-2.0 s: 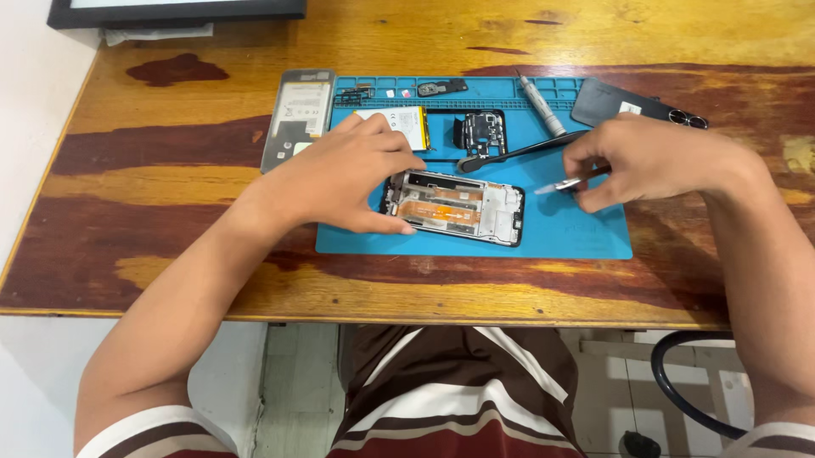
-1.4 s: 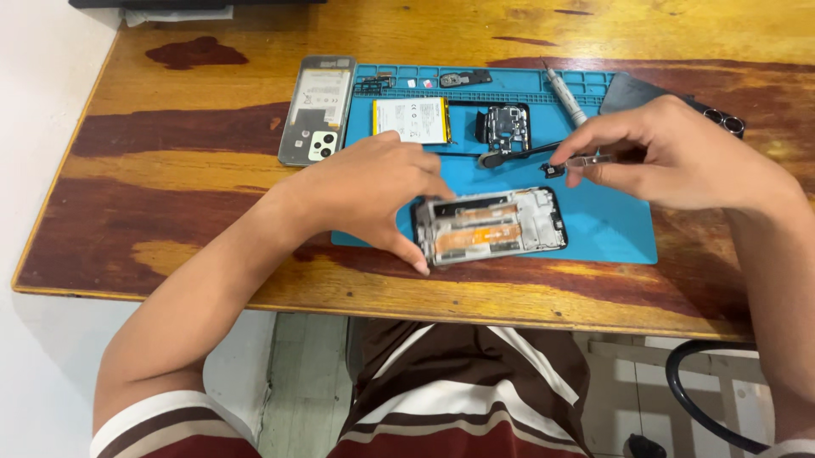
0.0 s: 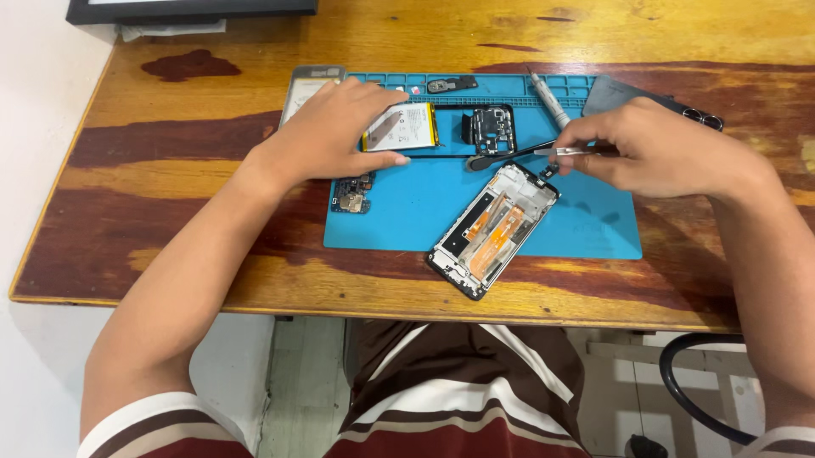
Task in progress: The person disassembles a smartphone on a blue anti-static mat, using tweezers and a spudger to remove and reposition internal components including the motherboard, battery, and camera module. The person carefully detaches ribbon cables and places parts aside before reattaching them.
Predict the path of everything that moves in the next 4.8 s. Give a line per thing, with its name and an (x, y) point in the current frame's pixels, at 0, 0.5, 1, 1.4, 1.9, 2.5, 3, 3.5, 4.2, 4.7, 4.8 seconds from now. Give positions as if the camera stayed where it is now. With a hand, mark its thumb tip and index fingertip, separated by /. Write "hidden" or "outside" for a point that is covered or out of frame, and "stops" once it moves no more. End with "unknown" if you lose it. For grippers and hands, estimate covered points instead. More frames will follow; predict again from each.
black phone midframe with white battery: (437, 130) (425, 131) (401, 95) (402, 101) (413, 121) (414, 125) (411, 124) (411, 124) (398, 123) (405, 118) (405, 118)
metal tweezers: (576, 151) (574, 151) (572, 151) (572, 153) (573, 154) (571, 153) (569, 155) (569, 156) (568, 154) (567, 155) (568, 167)
small black charging circuit board: (549, 170) (548, 170) (547, 170) (548, 171) (551, 171) (549, 171) (546, 171) (548, 172) (549, 170) (552, 174) (561, 189)
left hand: (402, 167)/(404, 95) (387, 166)/(385, 110) (366, 133)/(349, 88) (383, 135)/(353, 103) (424, 166)/(363, 130) (409, 202)/(396, 122) (408, 197)/(410, 113) (411, 192)/(404, 102) (396, 193)/(392, 95) (419, 235)/(435, 145) (416, 268)/(424, 193)
right hand: (567, 168)/(556, 158) (563, 169)/(555, 156) (564, 168)/(555, 157) (565, 168)/(547, 155) (564, 170)/(554, 157) (565, 169)/(558, 158) (559, 171)/(554, 159) (563, 170)/(551, 157) (568, 167)/(557, 156) (568, 167)/(551, 156) (571, 183)/(573, 187)

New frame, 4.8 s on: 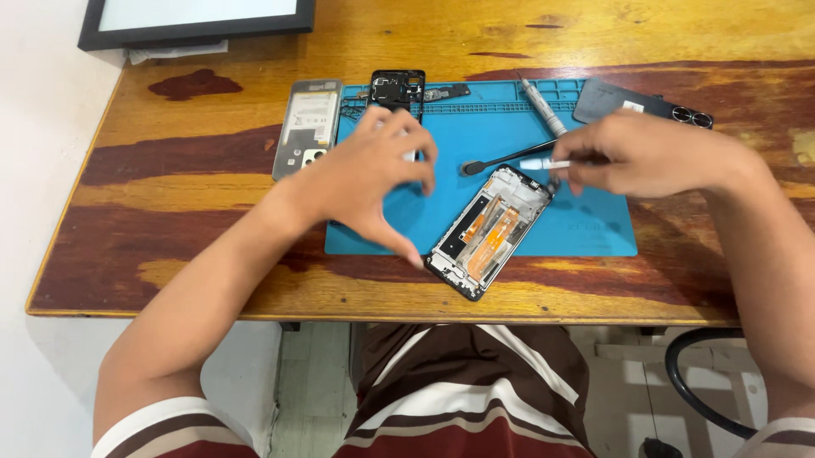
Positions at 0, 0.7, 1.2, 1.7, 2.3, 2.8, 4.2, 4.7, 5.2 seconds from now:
phone chassis with orange ribbon cables: (489, 232) (460, 184) stops
metal tweezers: (560, 163) (539, 150) (548, 144) (530, 185) (523, 177) (508, 194) (501, 231) (482, 248) (488, 242)
small black charging circuit board: (554, 184) (529, 169) (538, 163) (514, 199) (514, 191) stops
black-handled brush: (518, 154) (508, 134) (506, 141) (519, 134) stops
left hand: (410, 267)/(416, 193) (445, 255)/(434, 203) (441, 252)/(435, 205) (446, 244)/(432, 219) (428, 247)/(436, 221) (430, 249)/(438, 220) (432, 242)/(440, 223) stops
right hand: (563, 179)/(566, 182) (541, 167)/(534, 157) (549, 155)/(552, 145) (536, 203)/(523, 192) (521, 173)/(511, 182) (504, 200)/(497, 202) (500, 241)/(483, 231) (522, 279)/(483, 252) (506, 269)/(495, 251)

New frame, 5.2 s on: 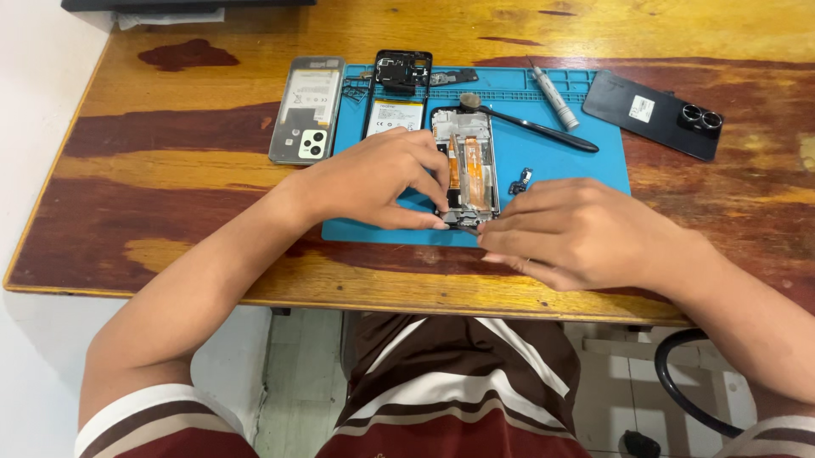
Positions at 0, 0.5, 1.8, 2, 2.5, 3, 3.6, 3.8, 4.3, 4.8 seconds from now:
metal tweezers: (490, 237) (616, 116) (558, 159) (532, 181) (540, 176) (534, 176) (535, 183) (535, 174) stops
small black charging circuit board: (520, 182) (520, 182) (520, 182) (520, 182) (532, 188) (529, 186) (531, 181) (533, 171) (529, 175) (548, 186)
small gray speaker module: (453, 218) (444, 218) (407, 136) (402, 125) stops
left hand: (435, 231)/(439, 215) (438, 226)/(437, 216) (434, 223)/(435, 188) (451, 253)/(453, 220) (447, 240)/(445, 219) (459, 248)/(471, 227) (459, 248)/(476, 223) (459, 247)/(486, 221) (456, 250)/(487, 217) (456, 248)/(488, 210)
right hand: (508, 265)/(498, 246) (583, 109)/(573, 116) (547, 171)/(534, 158) (530, 193)/(523, 178) (547, 193)/(533, 177) (540, 199)/(529, 175) (550, 202)/(536, 182) (551, 186)/(540, 168) (541, 180)/(520, 158) (536, 193)/(531, 169)

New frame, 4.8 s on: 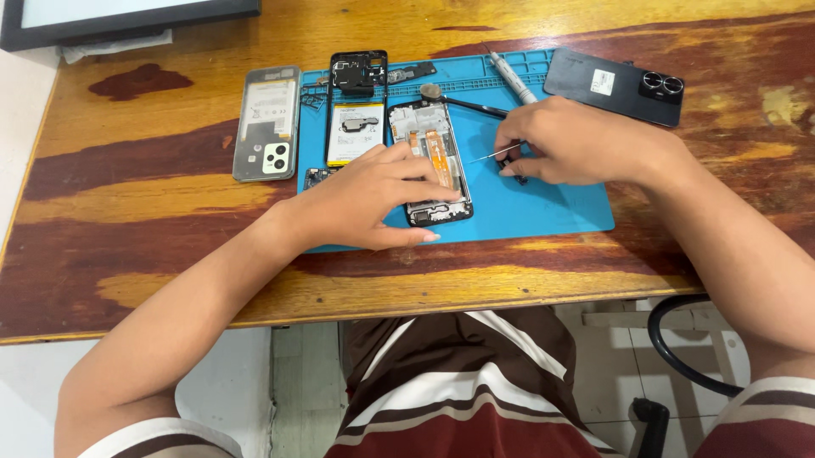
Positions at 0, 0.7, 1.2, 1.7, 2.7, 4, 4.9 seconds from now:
metal tweezers: (502, 153) (490, 179) (480, 179) (482, 175) (482, 166) (478, 164) (479, 193)
small black charging circuit board: (512, 170) (468, 209) (445, 207) (445, 203) (461, 196) (457, 192) (444, 211)
left hand: (431, 243)/(458, 200) (438, 251)/(443, 205) (445, 220)/(446, 200) (442, 218)/(440, 198) (437, 202)/(460, 188) (438, 202)/(452, 192) (435, 236)/(436, 216)
right hand: (506, 177)/(500, 153) (488, 207)/(478, 194) (482, 201)/(469, 196) (482, 196)/(468, 191) (477, 189)/(463, 186) (482, 195)/(463, 183) (476, 223)/(467, 204)

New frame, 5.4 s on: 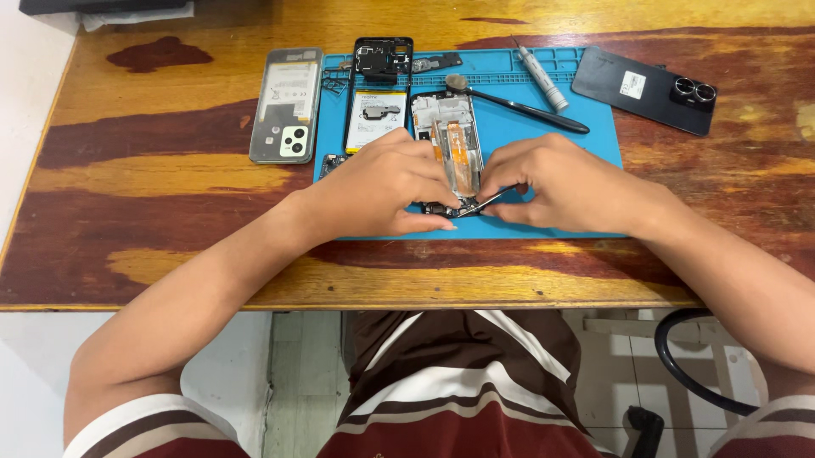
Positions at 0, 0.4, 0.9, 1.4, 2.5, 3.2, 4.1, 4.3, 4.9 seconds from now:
metal tweezers: (490, 200) (488, 202) (507, 188) (499, 186) (489, 180) (484, 172) stops
small black charging circuit board: (450, 209) (449, 208) (464, 206) (469, 206) (463, 208) stops
left hand: (446, 234)/(450, 207) (448, 234)/(452, 209) (449, 232)/(445, 214) (453, 229)/(450, 215) (448, 209)/(452, 198) (448, 226)/(450, 207) (459, 229)/(452, 204) (456, 221)/(453, 206) (453, 235)/(448, 208)
right hand: (495, 214)/(484, 199) (487, 218)/(480, 200) (515, 196)/(492, 188) (494, 202)/(483, 196) (483, 199)/(482, 197) (481, 194)/(477, 193) stops

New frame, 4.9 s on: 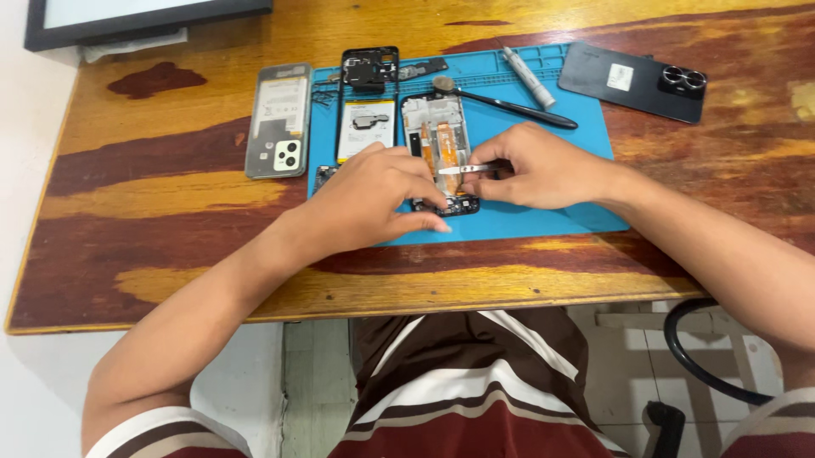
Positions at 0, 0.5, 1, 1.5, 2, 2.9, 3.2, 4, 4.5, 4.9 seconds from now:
metal tweezers: (472, 168) (475, 172) (477, 172) (475, 172) (475, 170) (476, 171) (475, 170) (477, 171) (483, 175) (488, 187)
small black charging circuit board: (451, 205) (448, 206) (464, 201) (466, 204) (467, 201) (455, 202) (454, 203) (455, 200) (453, 199) (448, 205)
left hand: (444, 235)/(438, 209) (436, 239)/(442, 208) (450, 241)/(456, 203) (452, 241)/(474, 201) (450, 233)/(467, 201) (448, 223)/(442, 206) (450, 220)/(442, 209) (446, 219)/(436, 205) (445, 219)/(435, 206) (438, 224)/(433, 205)
right hand: (475, 191)/(472, 191) (475, 194)/(473, 192) (475, 190)/(473, 189) (478, 189)/(476, 188) (475, 187)/(476, 188) (477, 189)/(473, 187) (473, 190)/(474, 188) (474, 192)/(474, 194) (480, 209)/(477, 192) (478, 211)/(472, 198)

